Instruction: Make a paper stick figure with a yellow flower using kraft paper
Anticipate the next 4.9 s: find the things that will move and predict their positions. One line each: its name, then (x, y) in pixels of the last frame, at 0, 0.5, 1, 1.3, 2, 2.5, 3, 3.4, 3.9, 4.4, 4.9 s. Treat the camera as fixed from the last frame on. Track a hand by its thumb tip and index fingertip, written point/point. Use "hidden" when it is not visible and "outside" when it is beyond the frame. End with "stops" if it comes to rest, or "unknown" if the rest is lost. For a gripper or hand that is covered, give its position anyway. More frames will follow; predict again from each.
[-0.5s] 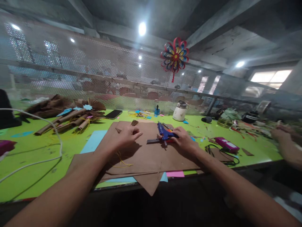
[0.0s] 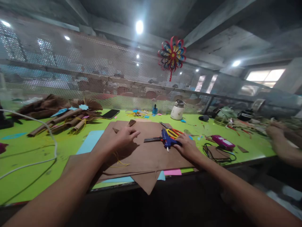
blue hot glue gun: (168, 140) (164, 132) stops
small kraft paper rectangle: hidden hidden (212, 165) (213, 165) (177, 133) (149, 134) (148, 130) (147, 142) (137, 136) (150, 127) (160, 121)
right hand: (174, 145)/(174, 143) (170, 137)/(169, 134) (218, 172)/(214, 171) (228, 178)/(219, 169) (183, 138)/(182, 138) (155, 139)/(156, 136) (153, 144)/(153, 140) (156, 144)/(148, 144) (147, 141)/(146, 146) (153, 136)/(157, 144) (161, 130)/(163, 136)

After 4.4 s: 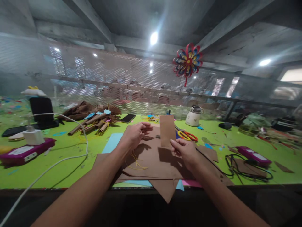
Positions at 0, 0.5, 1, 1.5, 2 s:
small kraft paper rectangle: (168, 131) (177, 125) (175, 127) (171, 129) (169, 130)
left hand: (147, 125)/(149, 124) (151, 121)/(148, 125) (132, 215)/(129, 222) unknown
right hand: (170, 140)/(174, 148) (178, 134)/(180, 141) (177, 136)/(179, 144) (175, 138)/(177, 145) (174, 138)/(174, 143)

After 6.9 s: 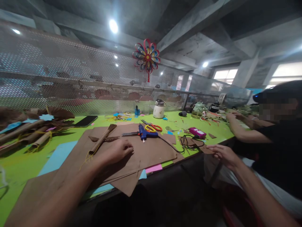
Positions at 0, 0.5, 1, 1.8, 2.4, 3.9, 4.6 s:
small kraft paper rectangle: (206, 149) (198, 145) (193, 146) stops
stack of large kraft paper sheets: (126, 161) (126, 161) (126, 161) (126, 155) (126, 155) (122, 154) (123, 154)
right hand: (208, 149)/(206, 147) (199, 145)/(200, 144) (208, 147)/(207, 146) (152, 179)/(145, 171) (148, 171)/(145, 175) (147, 177)/(141, 178) (148, 174)/(142, 175)

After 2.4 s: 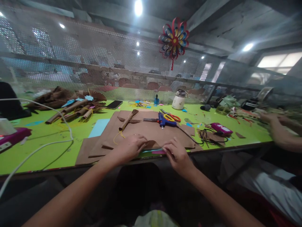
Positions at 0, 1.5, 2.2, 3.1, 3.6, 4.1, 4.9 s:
stack of large kraft paper sheets: (147, 134) (144, 133) (144, 133) (145, 127) (146, 125) (147, 122) (145, 133)
left hand: (148, 144)/(149, 147) (151, 148)/(149, 146) (141, 159)/(151, 143) (139, 140)/(142, 137) (142, 137)/(144, 132) (140, 132)/(141, 127) (123, 152)/(137, 142)
right hand: (166, 150)/(163, 153) (165, 154)/(160, 154) (165, 153)/(161, 152) (179, 152)/(172, 151) (170, 153)/(165, 148) (162, 150)/(162, 147) (176, 146)/(174, 148)

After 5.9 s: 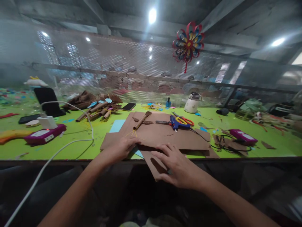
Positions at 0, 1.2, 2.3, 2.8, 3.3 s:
stack of large kraft paper sheets: (156, 136) (157, 128) (155, 131) (156, 137) (157, 138)
left hand: (137, 144)/(143, 144) (110, 160)/(116, 158) (112, 145)/(110, 138) (107, 140)/(111, 131) (98, 138)/(98, 129)
right hand: (160, 178)/(151, 155) (167, 144)/(161, 141) (163, 149)/(159, 147) (129, 157)/(128, 140) (128, 143)/(128, 144)

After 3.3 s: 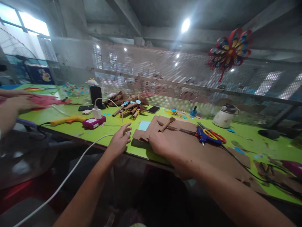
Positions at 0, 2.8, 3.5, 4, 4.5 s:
left hand: (133, 132)/(131, 124) (143, 137)/(146, 133) (150, 129)/(145, 126) (152, 129)/(147, 126) (151, 127)/(148, 129)

